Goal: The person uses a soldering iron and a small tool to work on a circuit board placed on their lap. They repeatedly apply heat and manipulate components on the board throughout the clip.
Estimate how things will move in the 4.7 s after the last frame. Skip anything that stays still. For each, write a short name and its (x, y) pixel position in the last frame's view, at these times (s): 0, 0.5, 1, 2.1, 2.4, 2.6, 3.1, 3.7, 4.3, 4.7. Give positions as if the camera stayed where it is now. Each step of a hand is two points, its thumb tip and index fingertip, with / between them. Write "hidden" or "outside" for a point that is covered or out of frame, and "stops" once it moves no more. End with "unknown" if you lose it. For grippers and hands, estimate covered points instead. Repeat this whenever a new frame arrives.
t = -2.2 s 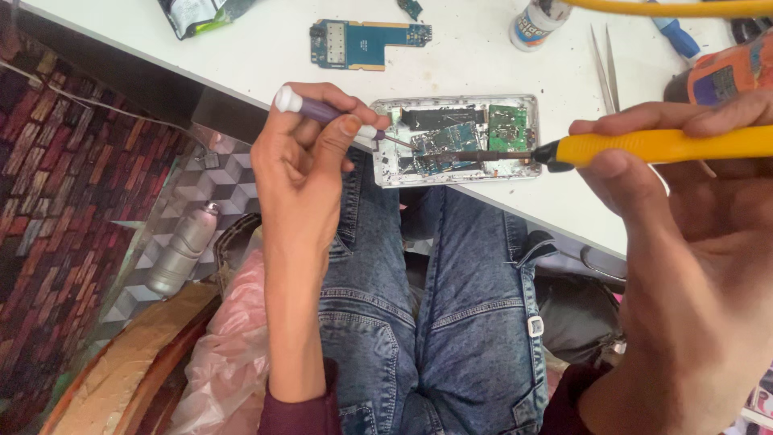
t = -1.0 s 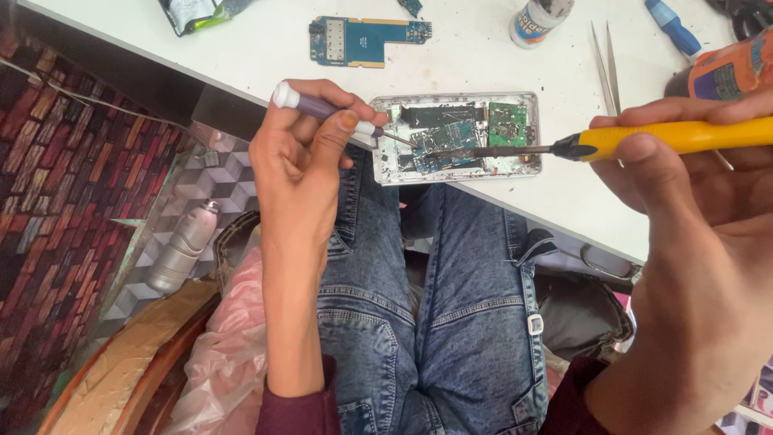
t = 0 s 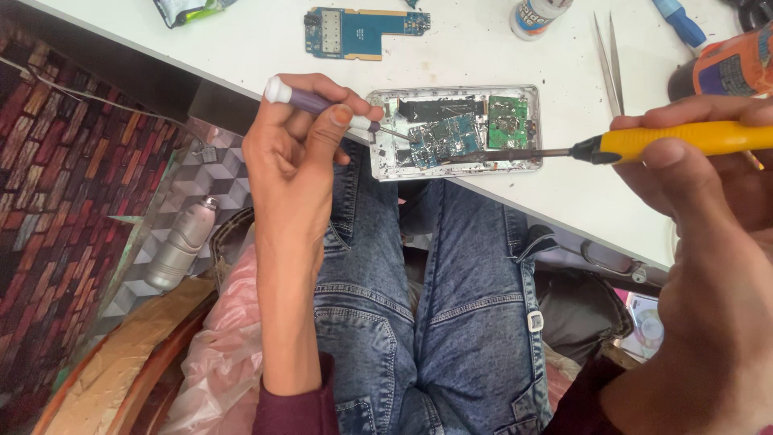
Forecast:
right hand: (664, 155)/(704, 123) (645, 167)/(721, 134) (670, 148)/(690, 126) (686, 142)/(692, 116) (663, 137)/(672, 115) (660, 136)/(669, 110) (661, 138)/(670, 118) (644, 167)/(698, 132) (637, 163)/(684, 130) (629, 164)/(676, 137)

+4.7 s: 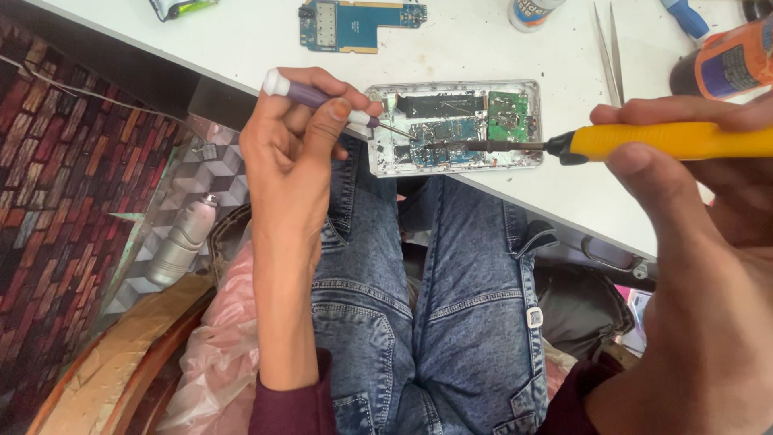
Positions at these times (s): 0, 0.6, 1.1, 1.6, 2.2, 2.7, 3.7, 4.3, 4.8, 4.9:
yellow soldering iron: (646, 140) (655, 139) (652, 136) (651, 136) (658, 138) (653, 140) (645, 137) (635, 138) (651, 124) (642, 124)
left hand: (346, 95)/(342, 87) (347, 96)/(343, 88) (346, 96)/(341, 89) (344, 94)/(341, 87) (344, 96)/(341, 86) (343, 96)/(339, 87) (343, 95)/(341, 87) (339, 96)/(337, 91) (329, 95)/(330, 94) (329, 96)/(330, 94)
right hand: (629, 157)/(677, 129) (648, 141)/(685, 113) (653, 141)/(670, 116) (653, 140)/(674, 115) (666, 143)/(683, 118) (659, 137)/(678, 118) (637, 133)/(661, 113) (629, 159)/(674, 131) (649, 141)/(693, 121) (629, 154)/(684, 131)

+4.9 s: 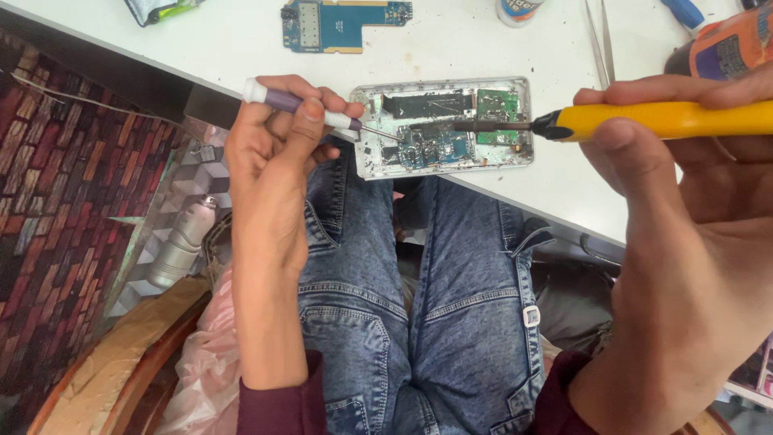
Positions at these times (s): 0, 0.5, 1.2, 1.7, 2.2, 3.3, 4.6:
yellow soldering iron: (634, 120) (636, 118) (641, 119) (643, 122) (646, 125) (730, 175) (646, 131)
purple and white screwdriver: (304, 106) (310, 107) (309, 107) (309, 107) (308, 107) (308, 120) (331, 124)
left hand: (317, 97)/(318, 95) (323, 97)/(322, 98) (323, 96)/(322, 97) (325, 95)/(322, 98) (325, 96)/(321, 98) (325, 111)/(320, 105) (352, 117)/(349, 111)
right hand: (621, 151)/(676, 127) (629, 142)/(688, 109) (637, 129)/(680, 104) (634, 161)/(681, 119) (636, 169)/(692, 129) (685, 166)/outside (616, 133)/(703, 104)

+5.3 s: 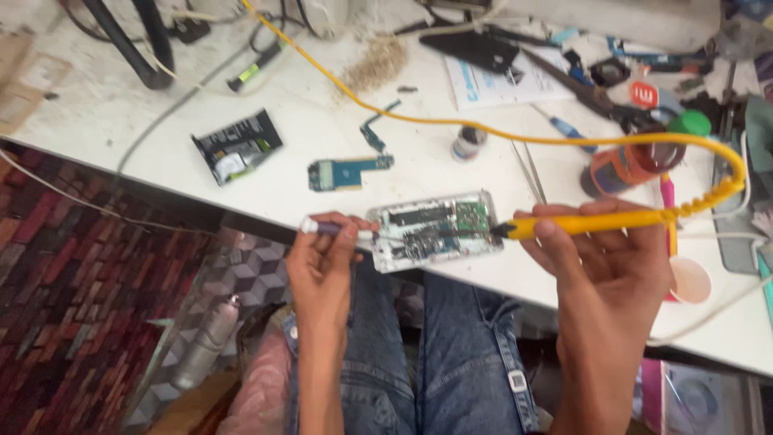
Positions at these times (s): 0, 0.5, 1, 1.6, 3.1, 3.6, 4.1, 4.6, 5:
yellow soldering iron: (565, 225) (567, 227) (571, 227) (572, 221) (593, 221) (591, 224) (568, 217) (573, 216) (560, 218)
right hand: (544, 227)/(590, 206) (551, 229)/(589, 207) (557, 230)/(592, 207) (563, 222)/(600, 200) (584, 215)/(626, 204) (578, 222)/(622, 203) (546, 219)/(590, 195) (556, 215)/(598, 188) (549, 214)/(588, 188)

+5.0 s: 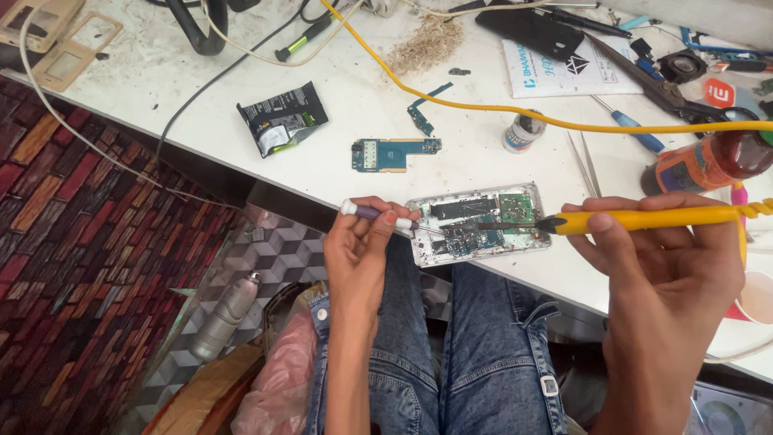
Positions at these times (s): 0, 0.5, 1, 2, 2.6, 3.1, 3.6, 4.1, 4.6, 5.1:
yellow soldering iron: (616, 221) (613, 219) (618, 220) (633, 223) (634, 220) (638, 221) (645, 223) (655, 228) (642, 226) (645, 228)
left hand: (393, 213)/(392, 208) (392, 212)/(392, 207) (392, 210)/(392, 208) (388, 218)/(391, 216) (401, 212)/(405, 208) (395, 213)/(397, 184) (386, 205)/(380, 173) (391, 204)/(394, 189) (399, 205)/(403, 199) (401, 205)/(405, 205)
right hand: (604, 216)/(652, 191) (601, 214)/(652, 192) (609, 217)/(652, 195) (618, 212)/(667, 186) (621, 210)/(672, 185) (625, 210)/(682, 177) (632, 210)/(694, 187) (658, 212)/(715, 201) (640, 211)/(692, 199) (648, 210)/(702, 201)

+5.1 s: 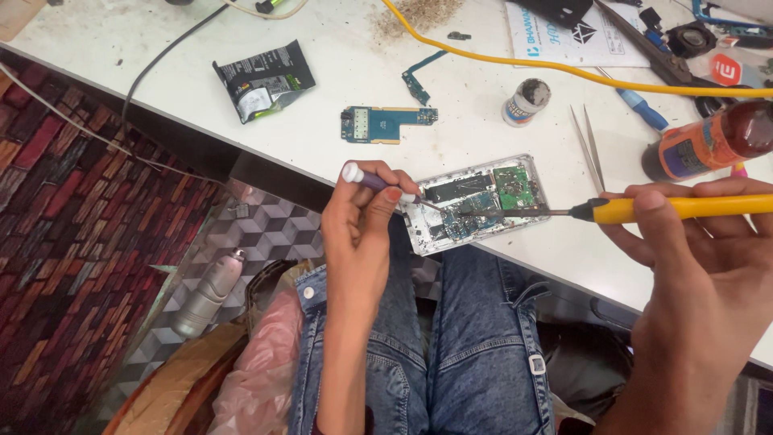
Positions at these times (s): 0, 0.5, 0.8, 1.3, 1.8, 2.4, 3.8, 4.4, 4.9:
yellow soldering iron: (646, 209) (653, 210) (651, 210) (655, 226) (663, 219) (651, 216) (644, 212) (630, 214) (622, 203)
right hand: (651, 191)/(707, 182) (666, 209)/(719, 192) (673, 203)/(711, 178) (654, 225)/(709, 204) (681, 227)/(708, 202) (642, 222)/(704, 194) (657, 216)/(662, 196) (653, 215)/(658, 198) (632, 204)/(661, 175)

